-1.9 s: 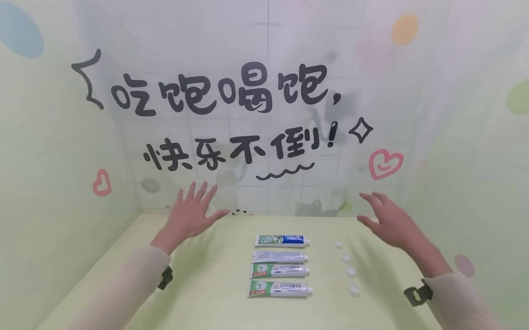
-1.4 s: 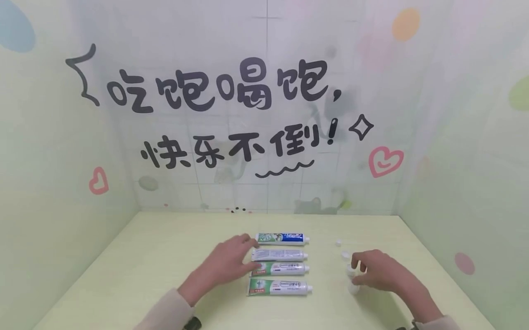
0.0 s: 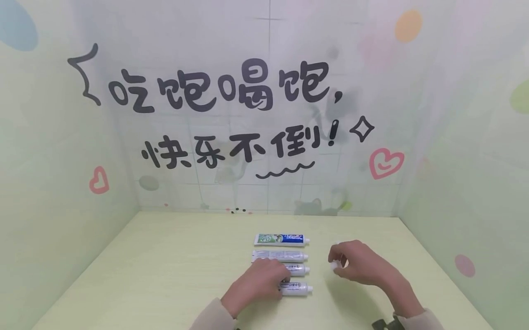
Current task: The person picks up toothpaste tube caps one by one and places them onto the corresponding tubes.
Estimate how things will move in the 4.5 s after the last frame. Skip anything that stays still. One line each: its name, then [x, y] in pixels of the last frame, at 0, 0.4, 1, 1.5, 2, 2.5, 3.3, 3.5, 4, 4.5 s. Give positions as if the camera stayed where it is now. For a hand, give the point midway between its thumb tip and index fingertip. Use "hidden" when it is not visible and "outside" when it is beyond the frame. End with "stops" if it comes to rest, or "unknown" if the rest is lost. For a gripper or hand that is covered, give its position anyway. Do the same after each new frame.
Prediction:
green and white toothpaste tube: [281, 289] [282, 284] [281, 265] [284, 261] [283, 257] stops
white toothpaste cap: [335, 266] [330, 252] [328, 240] [317, 241] [312, 247] stops
left hand: [272, 291] [275, 287] [274, 268] [278, 262] stops
right hand: [326, 266] [320, 253] [317, 241] [311, 240] [306, 246] [305, 247] [306, 248] [307, 250] [305, 248] [303, 247]

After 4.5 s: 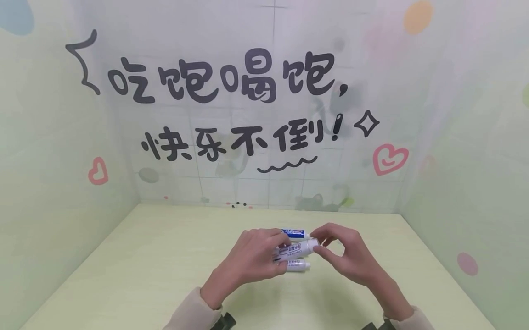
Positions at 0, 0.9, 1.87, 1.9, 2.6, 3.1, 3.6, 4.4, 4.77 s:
green and white toothpaste tube: [283, 253] [285, 253] [285, 252] [285, 252] [286, 256] [284, 269] [282, 285] stops
white toothpaste cap: [314, 244] [315, 245] [315, 243] [315, 243] [317, 247] [316, 264] [313, 285] stops
left hand: [280, 254] [280, 255] [283, 253] [283, 253] [284, 260] [275, 270] [272, 287] [276, 285] [278, 266]
right hand: [305, 243] [306, 245] [305, 243] [306, 243] [308, 250] [308, 268] [305, 286] [305, 284] [319, 263]

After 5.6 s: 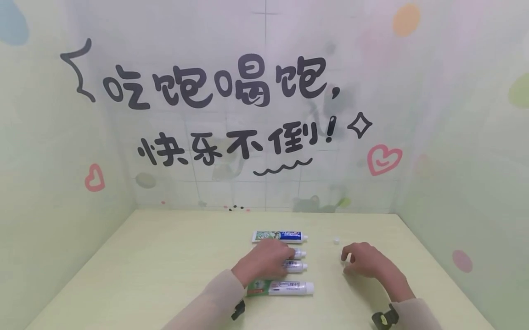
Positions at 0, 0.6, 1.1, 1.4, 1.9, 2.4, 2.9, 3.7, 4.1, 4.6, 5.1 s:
green and white toothpaste tube: [280, 268] [280, 268] [282, 252] [283, 244] [286, 246] [287, 248] [284, 247] stops
white toothpaste cap: [345, 266] [344, 265] [342, 245] [335, 238] [323, 234] [318, 234] [315, 239] [309, 240] stops
left hand: [279, 269] [276, 270] [283, 254] [285, 244] [287, 246] [289, 248] [286, 248] stops
right hand: [337, 266] [337, 264] [330, 247] [324, 238] [313, 235] [312, 235] [310, 239] [303, 241] [306, 242] stops

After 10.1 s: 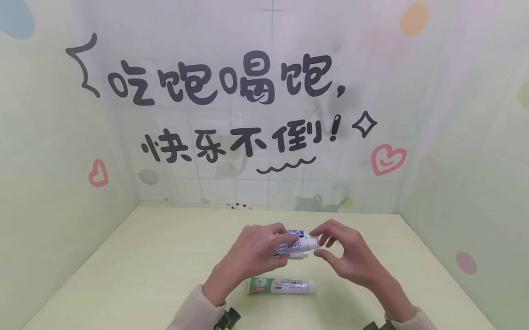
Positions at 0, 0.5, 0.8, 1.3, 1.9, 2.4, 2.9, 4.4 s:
white toothpaste cap: [313, 243] [314, 243] [313, 244] [313, 244] [316, 242] [317, 237] [319, 237] [312, 256]
left hand: [287, 248] [287, 248] [288, 249] [288, 249] [289, 248] [284, 246] [284, 246] [271, 258]
right hand: [305, 245] [304, 245] [307, 243] [304, 244] [303, 244] [307, 240] [308, 240] [304, 257]

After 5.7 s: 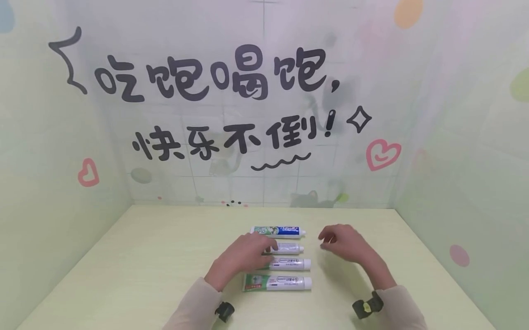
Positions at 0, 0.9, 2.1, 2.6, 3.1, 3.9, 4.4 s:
white toothpaste cap: hidden [340, 249] [319, 223] [312, 229] [306, 233] stops
left hand: [268, 255] [280, 248] [276, 241] stops
right hand: [312, 243] [333, 249] [309, 223] [306, 227] [300, 233] stops

